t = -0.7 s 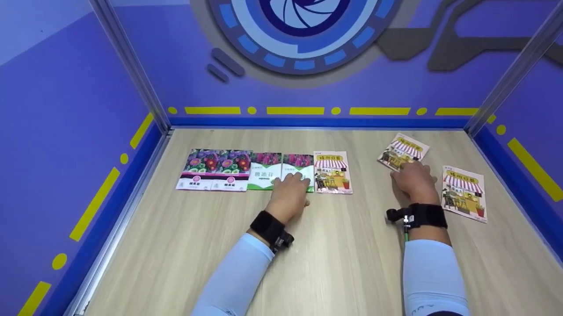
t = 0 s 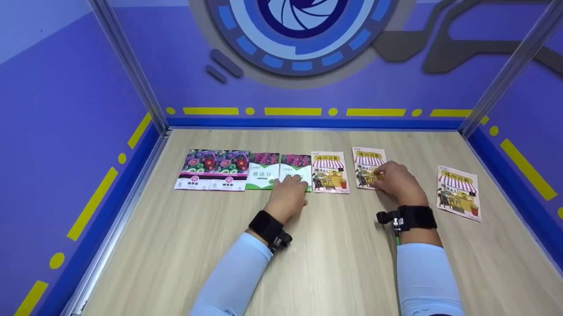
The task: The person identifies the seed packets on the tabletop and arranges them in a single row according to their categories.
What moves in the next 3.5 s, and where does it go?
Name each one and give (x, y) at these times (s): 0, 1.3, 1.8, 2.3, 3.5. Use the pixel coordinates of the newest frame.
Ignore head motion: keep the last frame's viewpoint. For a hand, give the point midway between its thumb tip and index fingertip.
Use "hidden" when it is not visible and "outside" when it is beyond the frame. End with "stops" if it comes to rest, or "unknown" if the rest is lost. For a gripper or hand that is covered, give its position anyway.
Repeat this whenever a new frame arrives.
pink seed packet with yellow market stall: (458, 192) (459, 193) (437, 180) (413, 170) (397, 170)
left hand: (310, 199) (334, 212) (336, 212) (331, 210) (328, 209)
right hand: (375, 182) (419, 177) (414, 182) (404, 184) (392, 186)

